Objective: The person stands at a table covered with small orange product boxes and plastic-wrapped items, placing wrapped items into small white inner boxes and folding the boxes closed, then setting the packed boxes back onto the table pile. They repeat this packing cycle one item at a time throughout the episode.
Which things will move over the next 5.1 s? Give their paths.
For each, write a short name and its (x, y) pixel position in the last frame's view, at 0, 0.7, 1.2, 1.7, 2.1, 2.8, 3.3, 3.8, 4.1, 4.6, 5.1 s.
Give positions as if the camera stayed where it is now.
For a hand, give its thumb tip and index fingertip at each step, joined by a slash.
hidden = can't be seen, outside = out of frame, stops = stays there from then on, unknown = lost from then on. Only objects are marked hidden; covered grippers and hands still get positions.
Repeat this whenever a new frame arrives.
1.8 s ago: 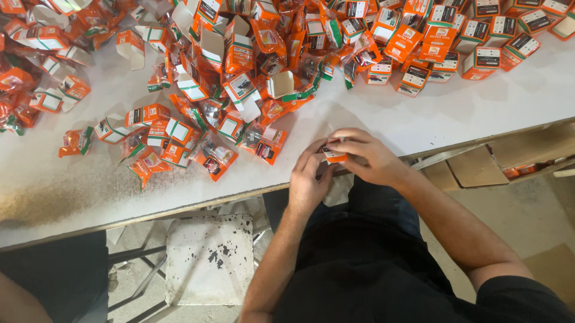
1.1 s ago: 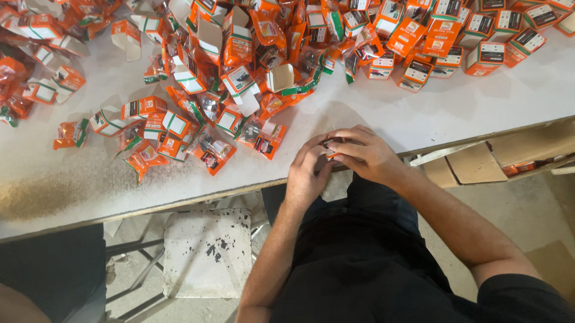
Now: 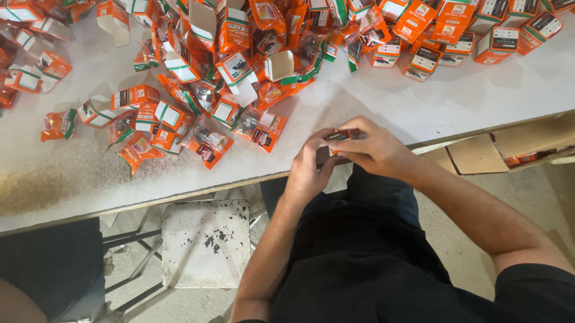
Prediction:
small orange product box: (336, 144) (412, 73) (413, 88) stops
small orange product box: (235, 72) (235, 72) (256, 98) (237, 95) (304, 144) (324, 143) (319, 131) (323, 132) (322, 132) (319, 133) (326, 133)
orange plastic-wrapped item: (261, 127) (264, 132) (295, 151) hidden hidden hidden hidden (356, 114) (364, 119) (324, 138) (326, 137)
left hand: (338, 156)/(326, 139) (273, 155)/(265, 133) (239, 128)/(253, 103) (248, 126)/(272, 103) (294, 135)/(289, 131) (320, 139)/(311, 147) (326, 141)/(313, 132) (331, 149)/(315, 121) (333, 149)/(317, 117) (334, 149)/(318, 121) (328, 151)/(307, 129)
right hand: (341, 157)/(328, 145) (390, 104)/(389, 83) (298, 170)/(288, 138) (344, 146)/(329, 137) (321, 181)/(316, 161) (333, 141)/(330, 128) (330, 124)/(328, 113) (354, 140)/(353, 113) (351, 133)/(365, 111) (334, 144)/(324, 133) (331, 146)/(326, 131)

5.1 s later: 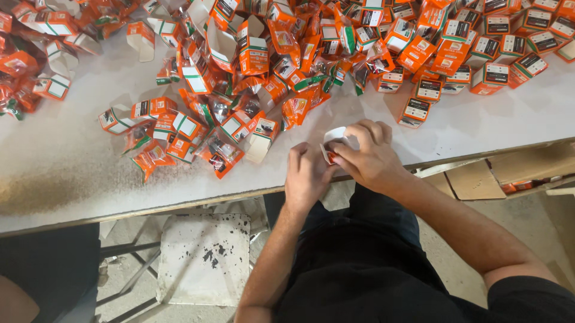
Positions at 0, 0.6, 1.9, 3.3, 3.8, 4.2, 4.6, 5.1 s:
small orange product box: (334, 149) (335, 150) (335, 155) (393, 112) stops
small orange product box: (263, 135) (263, 135) (263, 135) (263, 135) (280, 138) (329, 159) (343, 158) (344, 152)
orange plastic-wrapped item: (221, 154) (221, 154) (221, 154) (340, 183) (370, 142) hidden hidden hidden
left hand: (335, 167)/(316, 145) (330, 168)/(334, 152) (334, 169)/(327, 149) (305, 185)/(312, 163) (277, 145)/(276, 138) (311, 155)/(310, 148) (319, 158)/(314, 163) (337, 174)/(321, 155)
right hand: (338, 162)/(335, 147) (344, 163)/(343, 145) (338, 167)/(336, 156) (341, 174)/(333, 151) (329, 177)/(334, 156) (345, 178)/(335, 165) (340, 151)/(340, 144) (341, 151)/(342, 140)

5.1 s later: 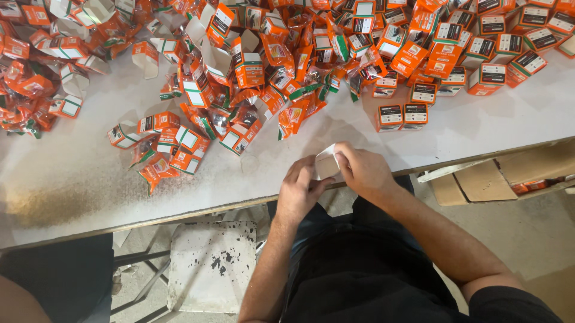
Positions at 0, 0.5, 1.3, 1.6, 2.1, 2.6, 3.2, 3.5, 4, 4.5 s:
small orange product box: (327, 164) (323, 160) (323, 159) (323, 161) (327, 158) (329, 162) (325, 165) (334, 159) (392, 98) (392, 98)
small orange product box: (240, 135) (240, 135) (240, 135) (240, 135) (240, 135) (240, 135) (240, 135) (240, 135) (236, 138) (234, 171)
orange plastic-wrapped item: hidden (367, 163) (326, 164) (328, 168) (332, 161) hidden hidden hidden hidden hidden
orange plastic-wrapped item: (291, 120) (291, 120) (291, 120) (291, 120) (291, 120) (291, 120) (291, 120) (291, 120) (291, 120) (290, 139)
left hand: (333, 181)/(316, 164) (330, 177)/(319, 145) (332, 177)/(317, 150) (331, 177)/(320, 158) (326, 178)/(325, 162) (330, 176)/(319, 167) (328, 177)/(320, 168) (323, 185)/(320, 173) (240, 149)/(224, 135) (261, 171)/(224, 163)
right hand: (337, 158)/(338, 147) (352, 175)/(368, 143) (335, 162)/(324, 151) (333, 168)/(327, 157) (331, 174)/(329, 147) (335, 170)/(333, 144) (332, 179)/(328, 167) (344, 171)/(342, 169) (349, 134)/(351, 122) (290, 151)/(285, 136)

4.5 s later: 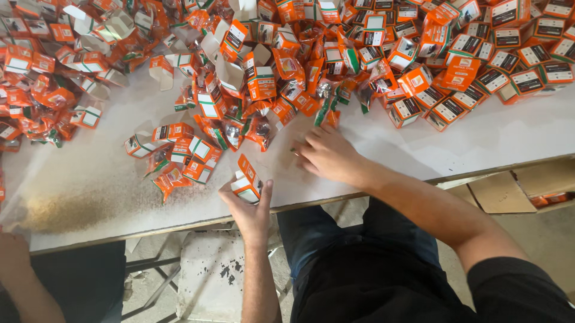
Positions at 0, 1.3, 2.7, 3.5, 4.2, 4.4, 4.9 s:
small orange product box: (246, 182) (340, 175) (340, 173) (340, 176) (340, 173) (373, 121) (376, 108)
small orange product box: (197, 172) (197, 172) (197, 172) (197, 172) (197, 172) (197, 172) (220, 183)
small orange product box: (204, 152) (204, 152) (204, 152) (204, 152) (204, 152) (204, 152) (217, 158)
orange plastic-wrapped item: (301, 151) (385, 172) (342, 179) hidden hidden hidden hidden
orange plastic-wrapped item: (327, 115) (327, 115) (327, 115) (327, 115) (327, 115) (327, 115) (336, 164)
left hand: (272, 183)/(236, 174) (342, 190)/(333, 170) (344, 191)/(335, 177) (337, 189)/(326, 176) (341, 189)/(336, 182) (300, 187)/(291, 170) (231, 185)/(208, 169)
right hand: (301, 163)/(296, 148) (365, 166)/(367, 146) (349, 184)/(344, 168) (348, 190)/(338, 176) (351, 191)/(339, 179) (367, 150)/(361, 136) (334, 168)/(338, 160)

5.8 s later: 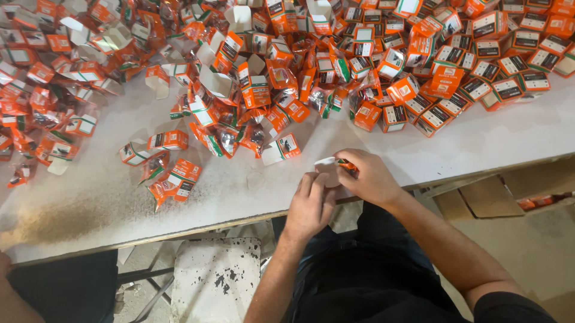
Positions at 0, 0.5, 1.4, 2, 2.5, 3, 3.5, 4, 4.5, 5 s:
small orange product box: (327, 173) (326, 177) (325, 172) (323, 172) (327, 172) (324, 169) (328, 177) (329, 176) (390, 143) (390, 143)
orange plastic-wrapped item: (347, 166) (341, 171) (329, 180) (325, 177) (330, 175) hidden hidden hidden hidden hidden
orange plastic-wrapped item: (323, 101) (323, 101) (323, 101) (323, 101) (323, 101) (323, 101) (323, 101) (323, 101) (323, 101) (324, 140)
left hand: (333, 195)/(325, 175) (333, 194)/(321, 180) (333, 189)/(320, 164) (331, 188)/(312, 174) (328, 189)/(325, 174) (329, 189)/(325, 176) (326, 190)/(313, 175) (330, 188)/(324, 179) (270, 183)/(265, 168) (283, 169)/(257, 155)
right hand: (336, 170)/(335, 156) (334, 170)/(336, 158) (328, 172)/(330, 165) (331, 188)/(328, 169) (339, 186)/(336, 162) (332, 186)/(323, 169) (337, 193)/(325, 175) (334, 194)/(329, 182) (338, 145)/(328, 135) (317, 162)/(315, 141)

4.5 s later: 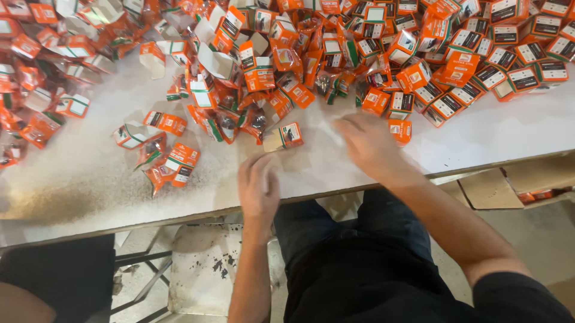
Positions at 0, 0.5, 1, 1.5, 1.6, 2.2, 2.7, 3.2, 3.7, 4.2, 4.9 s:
small orange product box: (286, 136) (279, 139) (317, 159) (336, 166) (338, 167) (333, 164) (330, 162) (328, 161) (331, 163) (330, 161) (334, 164)
orange plastic-wrapped item: (327, 86) (329, 128) (360, 167) hidden hidden hidden (374, 170) (335, 155) (334, 168) hidden hidden
left hand: (272, 171)/(268, 156) (286, 157)/(260, 142) (321, 177)/(299, 164) (333, 183)/(324, 157) (326, 185)/(337, 171) (349, 193)/(329, 164) (331, 181)/(323, 152) (333, 182)/(328, 155) (336, 183)/(327, 154) (330, 178)/(329, 161) (335, 180)/(327, 170)
right hand: (344, 133)/(334, 122) (321, 150)/(320, 128) (353, 162)/(360, 165) (347, 164)/(344, 152) (347, 164)/(340, 149) (339, 157)/(348, 155) (357, 189)/(372, 151) (352, 178)/(332, 166) (340, 166)/(333, 156) (334, 176)/(330, 161) (340, 167)/(339, 152)

